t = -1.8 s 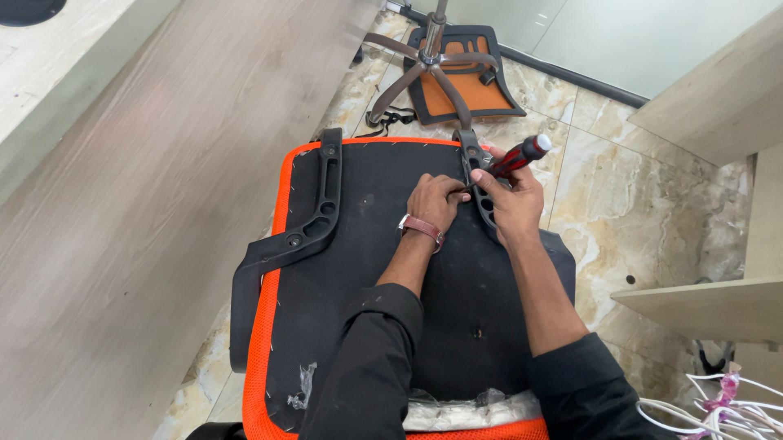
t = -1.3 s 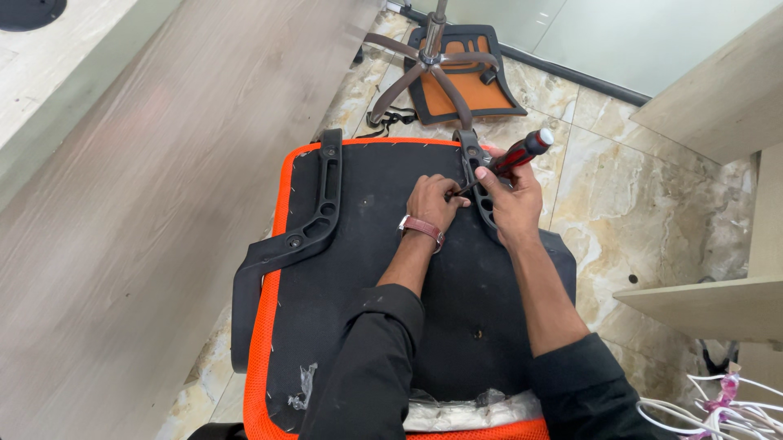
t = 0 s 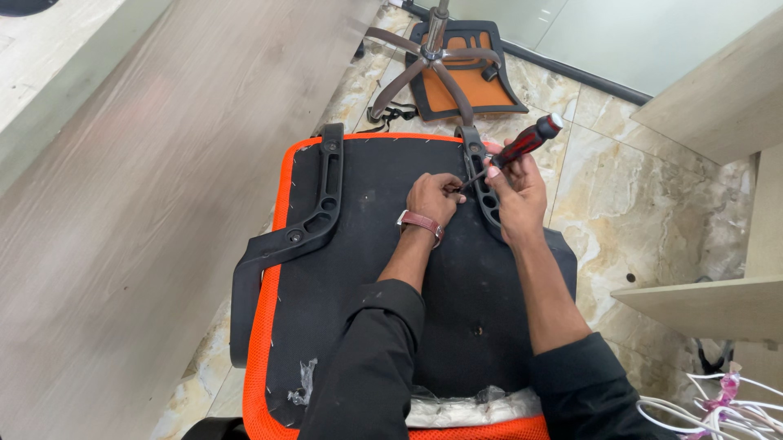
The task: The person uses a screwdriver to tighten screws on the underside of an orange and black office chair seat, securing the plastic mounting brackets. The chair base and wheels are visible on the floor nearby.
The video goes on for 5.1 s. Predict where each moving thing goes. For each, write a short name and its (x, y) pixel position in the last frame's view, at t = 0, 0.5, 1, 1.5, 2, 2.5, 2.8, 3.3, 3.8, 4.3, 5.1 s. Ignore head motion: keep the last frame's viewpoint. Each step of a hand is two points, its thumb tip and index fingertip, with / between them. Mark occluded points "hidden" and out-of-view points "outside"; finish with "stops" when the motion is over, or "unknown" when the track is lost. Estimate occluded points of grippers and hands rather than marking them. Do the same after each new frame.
right hand: (489, 170)/(506, 142) (490, 169)/(503, 144) (487, 167)/(497, 151) (479, 169)/(489, 152) (485, 171)/(504, 143) (490, 167)/(505, 139) (487, 168)/(500, 145) (488, 165)/(494, 144) (477, 172)/(497, 143) (480, 169)/(493, 144) (480, 171)/(500, 141)

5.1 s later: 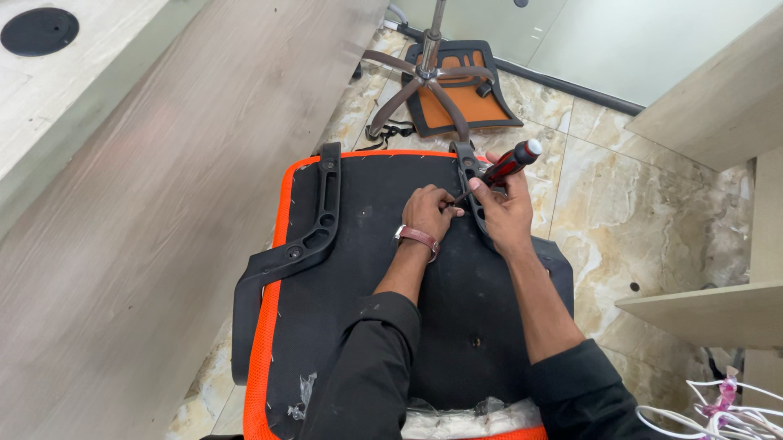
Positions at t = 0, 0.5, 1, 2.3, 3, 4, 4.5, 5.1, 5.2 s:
right hand: (472, 184)/(490, 155) (476, 184)/(497, 151) (482, 184)/(496, 156) (470, 186)/(489, 160) (471, 187)/(483, 168) (469, 182)/(484, 166) (472, 186)/(483, 158) (472, 178)/(479, 156) (464, 180)/(477, 164)

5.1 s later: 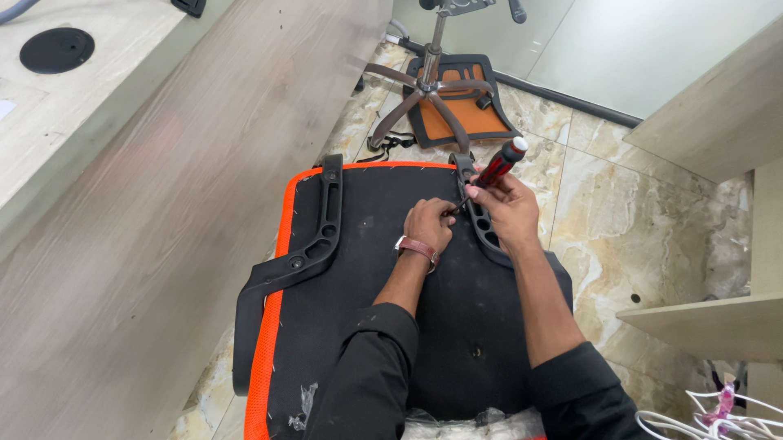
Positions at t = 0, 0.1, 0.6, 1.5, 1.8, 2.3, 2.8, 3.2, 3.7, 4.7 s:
right hand: (471, 191)/(477, 169) (462, 193)/(476, 177) (474, 192)/(479, 165) (460, 193)/(478, 174) (474, 191)/(483, 165) (481, 192)/(490, 160) (473, 193)/(486, 162) (466, 194)/(480, 175) (467, 193)/(487, 168) (472, 194)/(485, 177)

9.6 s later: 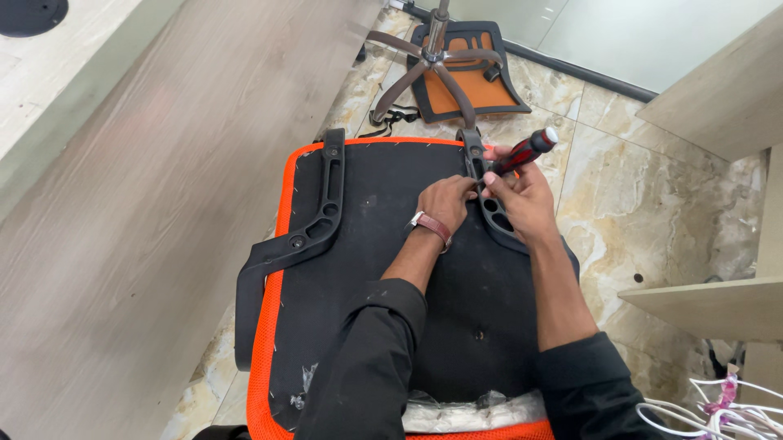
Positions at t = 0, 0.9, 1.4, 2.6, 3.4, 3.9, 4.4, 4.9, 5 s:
right hand: (489, 176)/(499, 151) (476, 179)/(494, 161) (478, 178)/(491, 169) (492, 179)/(497, 155) (485, 174)/(502, 164) (484, 177)/(502, 163) (481, 178)/(497, 165) stops

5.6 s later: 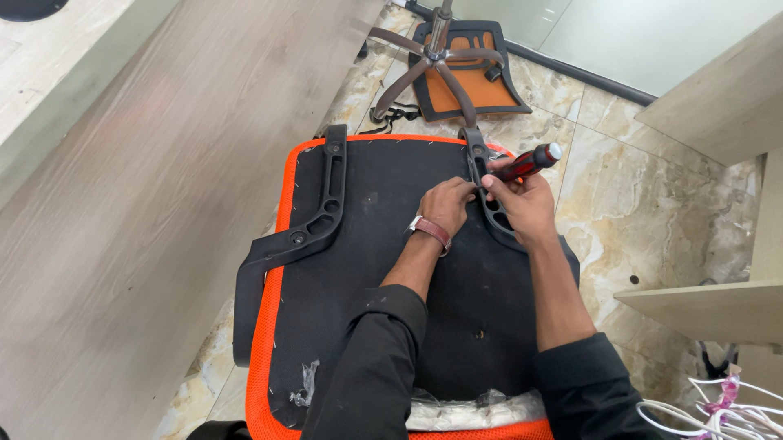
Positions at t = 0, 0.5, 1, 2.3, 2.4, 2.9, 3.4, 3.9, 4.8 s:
red and black screwdriver: (517, 167) (515, 165) (512, 162) (509, 162) (507, 162) (503, 160) (501, 158) (495, 153) (496, 154)
right hand: (483, 179)/(490, 163) (482, 176)/(491, 161) (485, 177)/(492, 157) (488, 181)/(495, 156) (482, 181)/(496, 165) (479, 181)/(488, 161) (483, 179)/(487, 152) (475, 171)/(490, 148) (480, 172)/(482, 149)

